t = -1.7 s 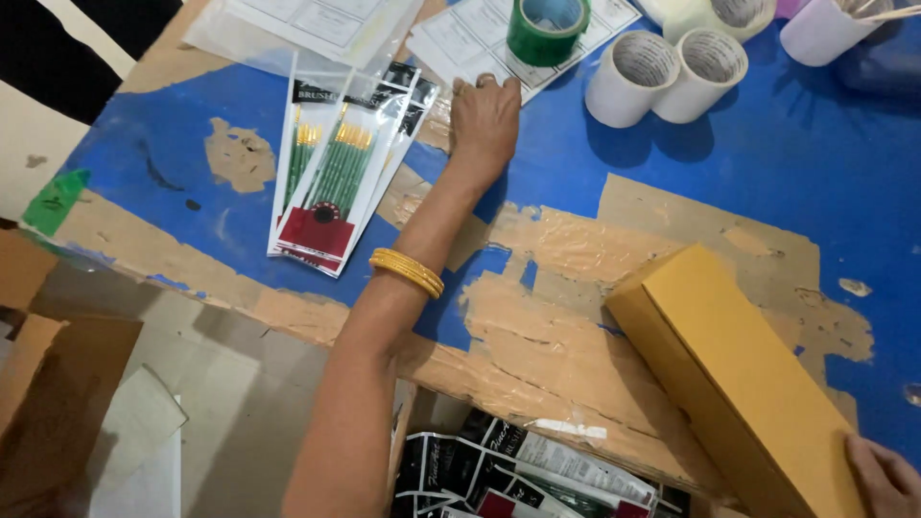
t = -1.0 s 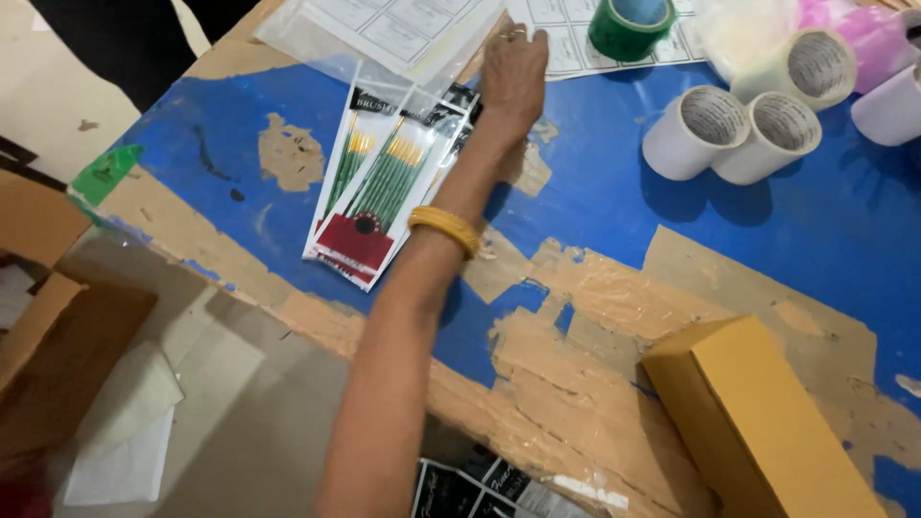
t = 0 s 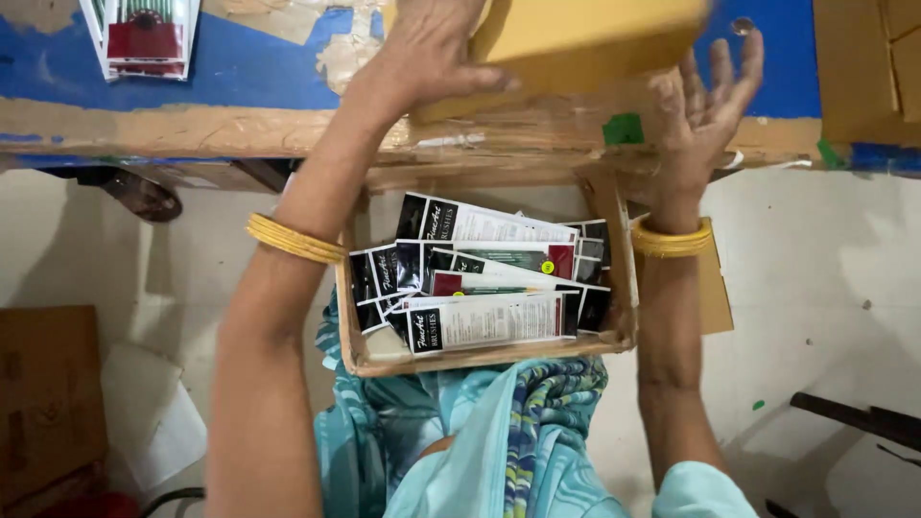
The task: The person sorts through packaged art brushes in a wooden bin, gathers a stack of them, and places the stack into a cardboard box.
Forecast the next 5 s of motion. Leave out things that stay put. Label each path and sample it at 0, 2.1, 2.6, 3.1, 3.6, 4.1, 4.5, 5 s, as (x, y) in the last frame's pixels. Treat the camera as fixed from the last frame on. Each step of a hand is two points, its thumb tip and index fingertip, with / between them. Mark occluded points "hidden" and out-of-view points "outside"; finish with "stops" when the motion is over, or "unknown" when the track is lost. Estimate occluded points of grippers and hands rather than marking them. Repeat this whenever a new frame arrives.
yellow cardboard box: hidden (527, 66) (516, 88) hidden hidden hidden hidden hidden
stack of brush packets: (489, 317) (489, 317) (489, 317) (489, 317) (485, 328) (504, 329) (471, 280) (477, 269)
right hand: (636, 95)/(728, 32) (565, 61)/outside (639, 52)/(645, 25) unknown

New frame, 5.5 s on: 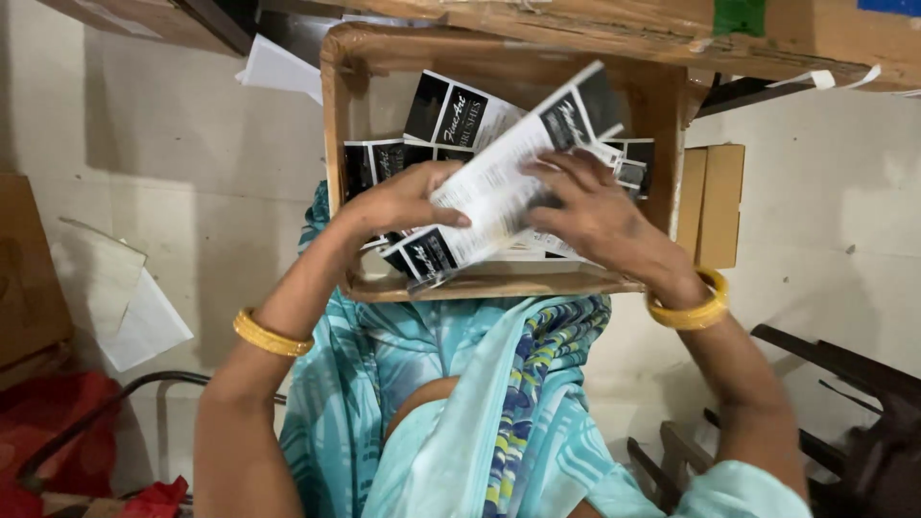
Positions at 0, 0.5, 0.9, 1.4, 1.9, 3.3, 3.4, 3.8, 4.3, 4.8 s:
stack of brush packets: (497, 187) (551, 141) (579, 160) (520, 222) (524, 223) (396, 155) (365, 157) (376, 147) (333, 156) (318, 156)
left hand: (466, 214)/(480, 178) (472, 206)/(478, 177) (516, 239)/(522, 209) (493, 281)/(471, 275) (447, 262)/(443, 256) (473, 214)/(439, 166) (441, 198)/(416, 161) (431, 182)/(405, 144) (419, 219)/(416, 178) (395, 202)/(366, 136)
right hand: (557, 232)/(542, 214) (562, 213)/(563, 195) (570, 218)/(579, 195) (565, 248)/(568, 230) (563, 259)/(565, 229) (480, 239)/(485, 179) (491, 243)/(493, 176) (556, 159)/(548, 137) (502, 160)/(502, 108) (587, 190)/(576, 154)

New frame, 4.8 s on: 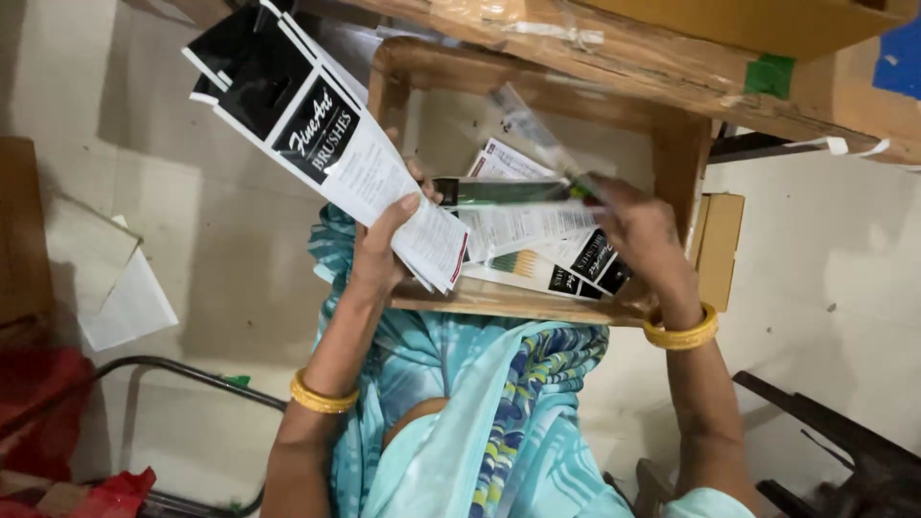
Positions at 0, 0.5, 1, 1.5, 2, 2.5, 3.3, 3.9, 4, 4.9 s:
stack of brush packets: (338, 151) (205, 163) (212, 165) (248, 147) (474, 231) (569, 302) stops
packet of thin green brushes: hidden hidden hidden hidden (512, 157) (832, 137) (663, 107) (652, 126) (658, 132) (590, 207)
packet of yellow-tipped green brushes: (547, 144) (519, 174) (465, 185) (475, 198) hidden hidden hidden hidden hidden hidden
left hand: (410, 204)/(386, 136) (313, 211)/(288, 126) (316, 212)/(293, 124) (300, 176)/(304, 93) (442, 186)/(477, 174) (626, 178)/(583, 53) (613, 146)/(630, 103) (643, 116)/(677, 70) (641, 111)/(676, 68) (615, 118)/(605, 13)
right hand: (596, 211)/(588, 175) (588, 202)/(582, 173) (519, 208)/(513, 167) (501, 228)/(505, 193) (688, 168)/(715, 166) unknown

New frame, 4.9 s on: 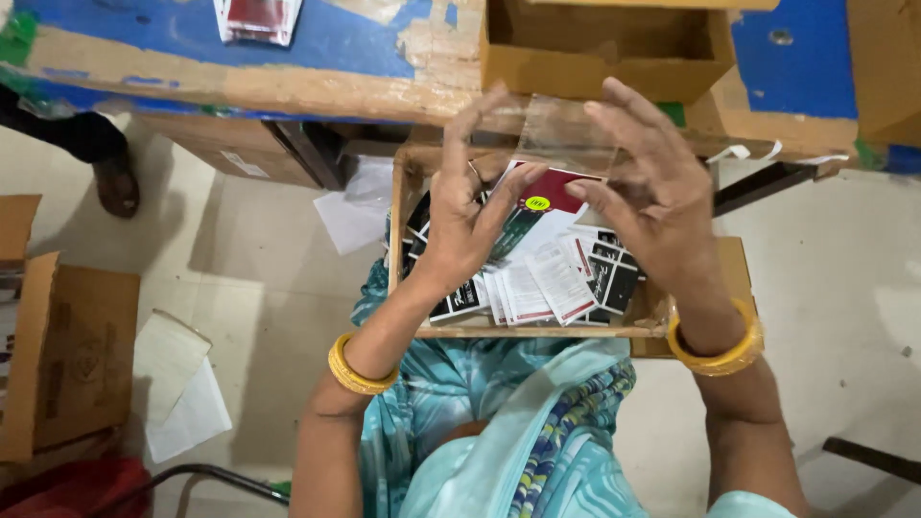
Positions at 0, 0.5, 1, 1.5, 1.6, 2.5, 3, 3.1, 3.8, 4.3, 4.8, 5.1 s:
packet of thin green brushes: (530, 216) (531, 225) (531, 221) (533, 223) (529, 221) (531, 263) (540, 236) (537, 237) (543, 183) (502, 192) (544, 212) (541, 217)
left hand: (532, 167)/(512, 119) (522, 202)/(533, 167) (522, 193)/(530, 167) (534, 186)/(539, 158) (532, 186)/(535, 160) (533, 163)/(522, 159) (529, 186)/(525, 185) (534, 198)/(532, 191) (512, 231)/(506, 228) (501, 212)/(515, 201) (522, 240)/(530, 214) (525, 250)/(531, 224)
right hand: (573, 187)/(585, 129) (573, 203)/(573, 171) (585, 194)/(583, 171) (598, 187)/(606, 169) (602, 186)/(602, 167) (574, 185)/(582, 185) (556, 205)/(559, 198) (550, 211)/(555, 203) (549, 215)/(536, 203) (582, 258)/(571, 232) (553, 256)/(555, 243) (553, 262)/(556, 249)

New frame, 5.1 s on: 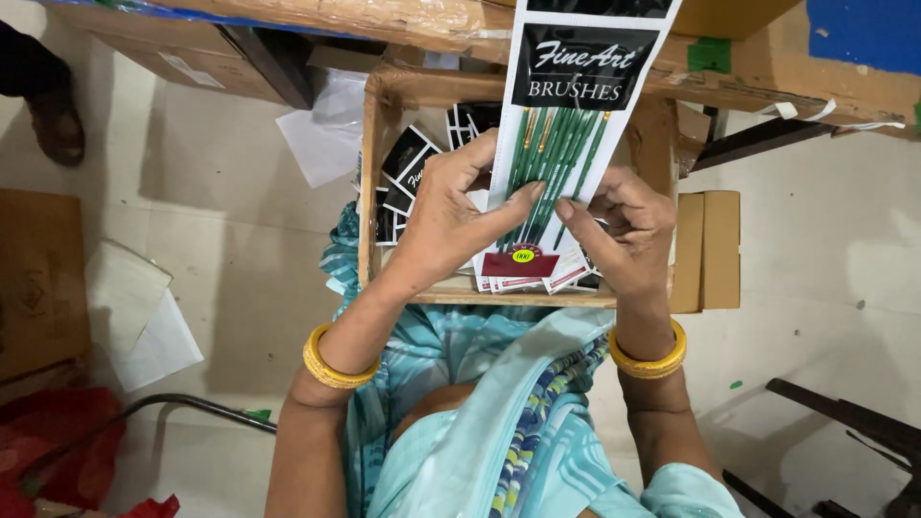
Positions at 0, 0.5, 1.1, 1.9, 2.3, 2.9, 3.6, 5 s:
packet of thin green brushes: (558, 144) (563, 147) (571, 155) (570, 158) (571, 162) (577, 169) (580, 169) (580, 140)
left hand: (535, 190)/(545, 155) (540, 197)/(545, 148) (538, 203)/(551, 164) (546, 213)/(549, 171) (542, 212)/(552, 172) (550, 221)/(559, 181) (548, 218)/(557, 173) (450, 194)/(438, 152)
right hand: (565, 203)/(572, 186) (565, 206)/(573, 189) (574, 206)/(582, 187) (566, 211)/(576, 179) (569, 214)/(568, 186) (569, 215)/(569, 186) (562, 219)/(574, 181) (619, 172)/(622, 153)

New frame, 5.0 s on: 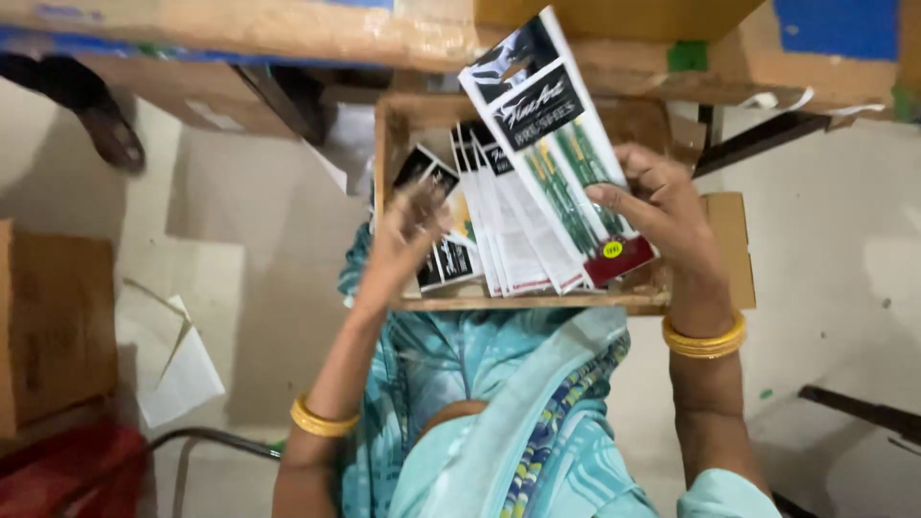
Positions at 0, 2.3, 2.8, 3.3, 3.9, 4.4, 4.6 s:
stack of brush packets: (511, 223) hidden (478, 55) outside outside outside outside
packet of green brushes: hidden (497, 205) (496, 201) (480, 197) stops
left hand: (443, 217)/(430, 178) (510, 209)/(466, 177) (511, 213)/(489, 147) (438, 189)/(458, 141) outside outside outside

